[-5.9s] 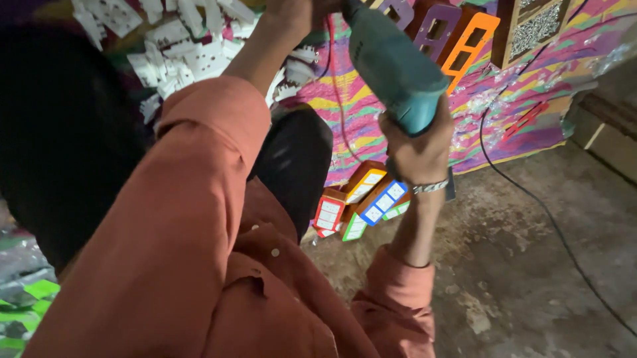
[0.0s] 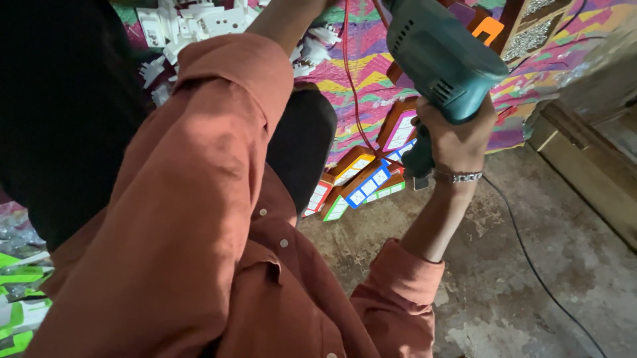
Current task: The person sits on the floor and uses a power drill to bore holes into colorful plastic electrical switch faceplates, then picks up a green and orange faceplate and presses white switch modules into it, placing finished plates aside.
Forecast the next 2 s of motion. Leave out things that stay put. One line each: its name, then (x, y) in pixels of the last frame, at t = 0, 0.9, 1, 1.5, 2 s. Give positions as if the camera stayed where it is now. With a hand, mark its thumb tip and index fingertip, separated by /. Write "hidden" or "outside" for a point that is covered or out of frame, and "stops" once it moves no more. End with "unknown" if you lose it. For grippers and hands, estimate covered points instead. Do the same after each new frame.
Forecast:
teal power drill: (438, 62) (452, 63) (451, 69) (454, 69) (441, 106)
right hand: (422, 99)/(438, 81) (437, 104)/(466, 72) (435, 107)/(464, 75) (442, 110)/(469, 77) (428, 134)/(432, 120)

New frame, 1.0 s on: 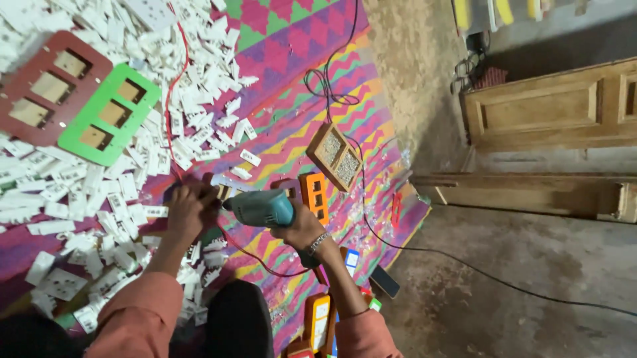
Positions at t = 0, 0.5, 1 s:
teal power drill: (266, 210) (270, 208) (296, 227)
lavender faceplate box: (227, 189) (226, 191) (241, 187)
left hand: (209, 202)/(225, 182) (213, 204)/(227, 186) (223, 203)/(224, 185)
right hand: (272, 232)/(279, 207) (281, 230)/(285, 206) (300, 247)/(301, 238)

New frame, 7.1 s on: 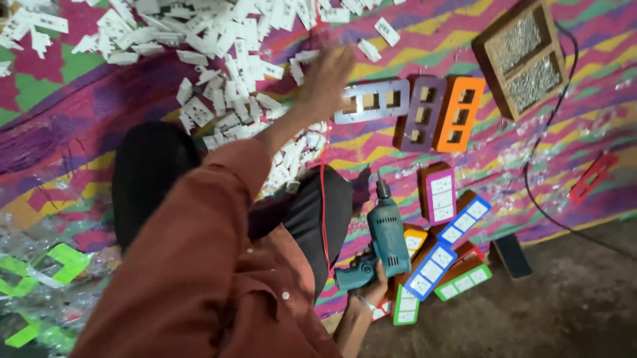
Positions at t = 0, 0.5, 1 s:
teal power drill: (386, 242) (407, 244) outside
right hand: (380, 261)/(375, 246) (400, 280)/(391, 255) (415, 322)/(415, 296)

